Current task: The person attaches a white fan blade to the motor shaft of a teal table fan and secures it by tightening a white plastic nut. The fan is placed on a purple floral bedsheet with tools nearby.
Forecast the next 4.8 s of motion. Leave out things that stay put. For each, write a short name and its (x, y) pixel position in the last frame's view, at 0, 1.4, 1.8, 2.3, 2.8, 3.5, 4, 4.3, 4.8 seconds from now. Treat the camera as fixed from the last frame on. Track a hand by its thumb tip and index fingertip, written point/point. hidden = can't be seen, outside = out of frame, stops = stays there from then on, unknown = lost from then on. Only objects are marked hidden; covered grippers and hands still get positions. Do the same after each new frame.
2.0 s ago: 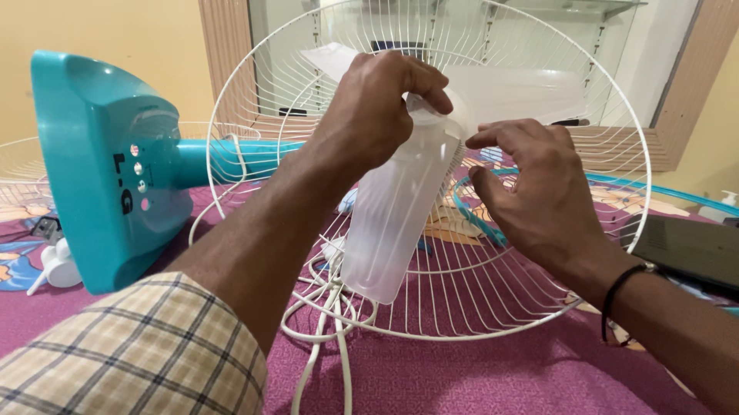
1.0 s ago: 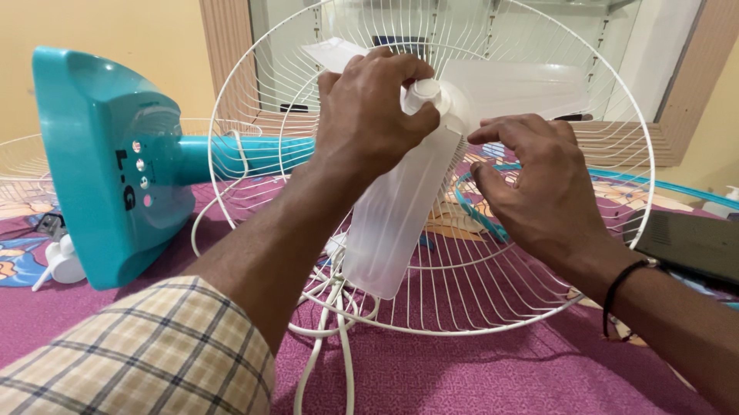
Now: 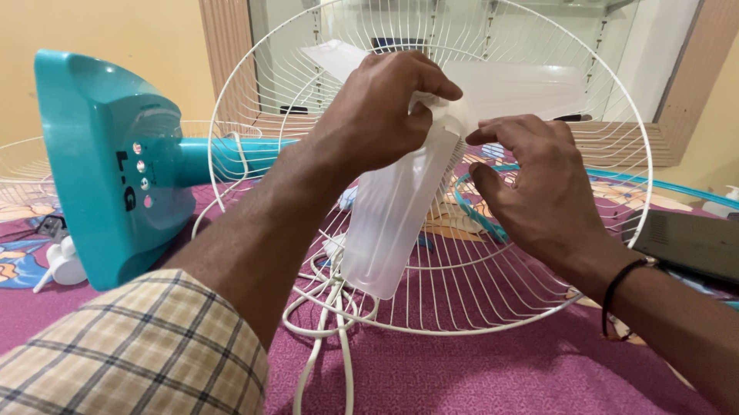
translucent white fan blade: (433, 133) (441, 130) (436, 129) (436, 134) (440, 133) (455, 132) (437, 131) stops
left hand: (414, 107)/(450, 96) (442, 102)/(424, 75) (432, 96)/(412, 43) (419, 94)/(451, 77) (430, 103)/(431, 54) (438, 106)/(415, 80) (429, 109)/(422, 81) (431, 112)/(403, 77) (442, 109)/(392, 105)
right hand: (474, 173)/(476, 145) (473, 176)/(475, 160) (493, 151)/(480, 149) (465, 157)/(464, 162) (491, 140)/(475, 147) (481, 140)/(473, 145) (483, 139)/(470, 150) (483, 141)/(472, 158) (486, 141)/(474, 157)

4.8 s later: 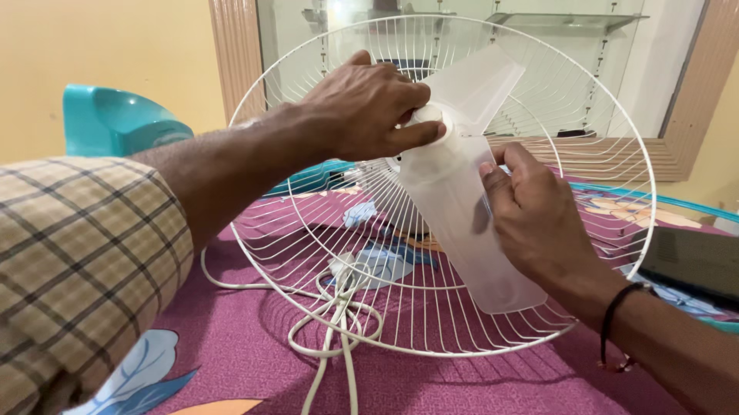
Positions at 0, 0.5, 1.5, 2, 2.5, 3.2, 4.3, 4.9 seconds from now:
left hand: (441, 132)/(394, 129) (445, 118)/(400, 134) (433, 140)/(442, 105) (432, 139)/(434, 108) (445, 139)/(426, 109) (453, 135)/(407, 114) (441, 135)/(431, 107) (446, 130)/(412, 113)

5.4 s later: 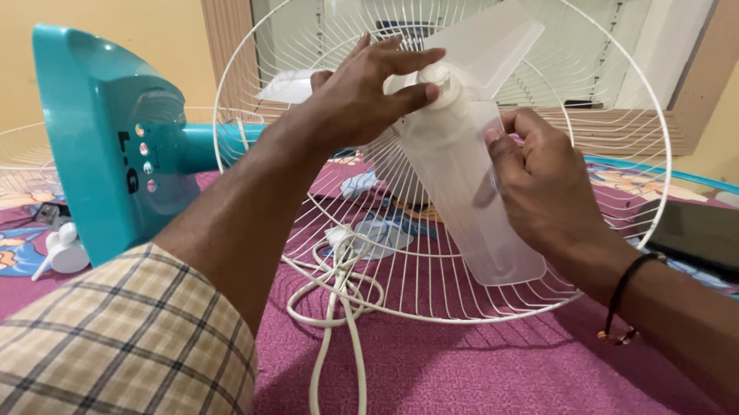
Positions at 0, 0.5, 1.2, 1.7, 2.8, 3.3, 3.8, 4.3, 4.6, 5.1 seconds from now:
translucent white fan blade: (445, 118) (442, 120) (464, 113) (448, 119) (447, 121) (468, 115) (447, 118) (447, 120) (450, 120) (466, 112)
left hand: (437, 93)/(437, 54) (441, 94)/(431, 72) (447, 90)/(418, 70) (436, 103)/(419, 44) (446, 102)/(438, 75) (447, 96)/(426, 82) (431, 103)/(428, 56) (442, 96)/(441, 66) (445, 99)/(436, 74) (458, 84)/(419, 77)
right hand: (489, 128)/(474, 143) (489, 127)/(479, 147) (489, 129)/(480, 145) (495, 127)/(483, 139) (503, 129)/(490, 138) (494, 131)/(483, 152) (490, 131)/(482, 149) (492, 133)/(487, 152) (488, 127)/(485, 152) (476, 132)/(480, 155)

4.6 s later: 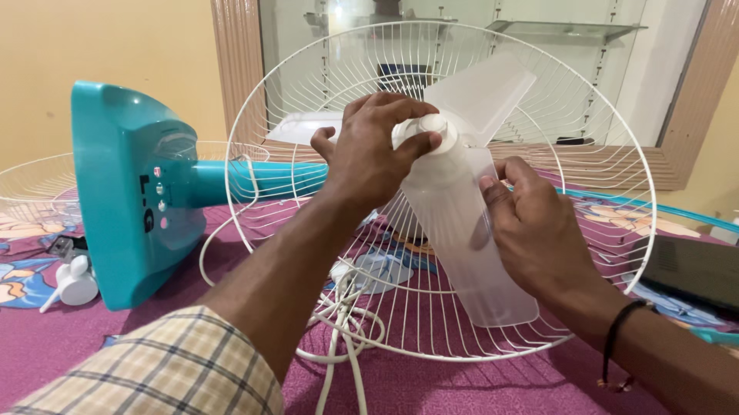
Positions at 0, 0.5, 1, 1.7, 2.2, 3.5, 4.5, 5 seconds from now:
translucent white fan blade: (445, 164) (459, 157) (438, 160) (439, 162) (441, 164) (443, 165) (448, 162) (438, 168)
left hand: (440, 144)/(431, 121) (451, 131)/(415, 123) (438, 149)/(425, 91) (437, 144)/(421, 121) (445, 150)/(409, 114) (448, 143)/(416, 125) (451, 139)/(419, 119) (425, 156)/(429, 107)

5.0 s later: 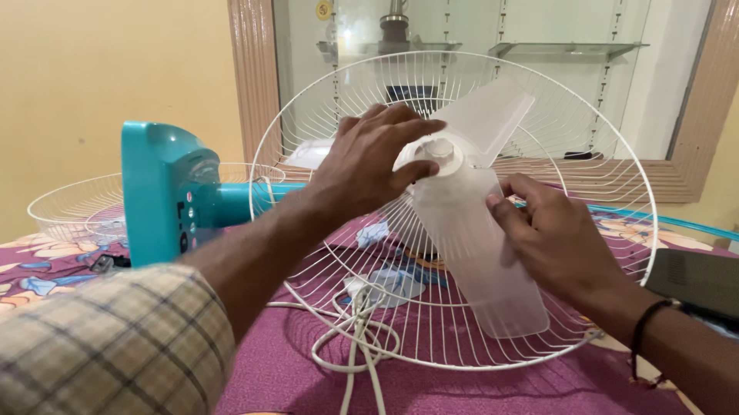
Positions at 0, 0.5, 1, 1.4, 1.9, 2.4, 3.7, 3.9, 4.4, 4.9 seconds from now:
translucent white fan blade: (448, 184) (451, 185) (466, 178) (458, 184) (453, 186) (470, 177) (460, 182) (465, 181) (450, 182) (450, 183)
left hand: (435, 174)/(438, 128) (445, 162)/(441, 140) (457, 156)/(426, 158) (454, 174)/(462, 127) (444, 157)/(460, 147) (440, 157)/(443, 138) (445, 151)/(433, 131) (447, 158)/(434, 144) (401, 175)/(383, 146) (274, 197)/(249, 179)
right hand: (489, 194)/(490, 209) (488, 192)/(489, 210) (490, 191)/(491, 210) (485, 193)/(488, 212) (487, 192)/(488, 208) (487, 191)/(490, 209) (489, 191)/(494, 213) (488, 192)/(494, 211) (491, 197)/(496, 224) (624, 187)/(662, 159)

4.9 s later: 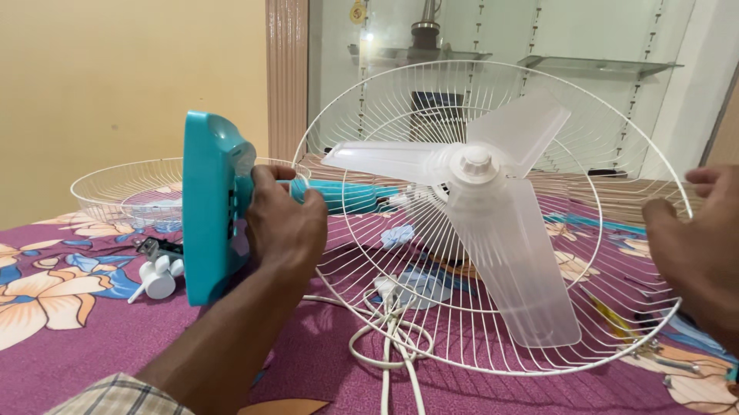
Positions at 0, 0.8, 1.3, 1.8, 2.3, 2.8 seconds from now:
white plastic blade nut: (476, 163) (479, 140) (483, 155) (485, 152) (487, 159) (482, 163)
translucent white fan blade: (479, 191) (483, 169) (486, 183) (487, 179) (490, 185) (485, 190)
left hand: (310, 194)/(287, 176) (310, 187)/(308, 189) (296, 180)/(306, 202) (291, 205)/(296, 212) (308, 178)/(348, 186) (288, 178)/(316, 183)
right hand: (660, 206)/(700, 180) (677, 183)/(637, 194) (634, 242)/(609, 261) (661, 229)/(633, 249) (654, 246)/(622, 268) (597, 306)/(577, 323)

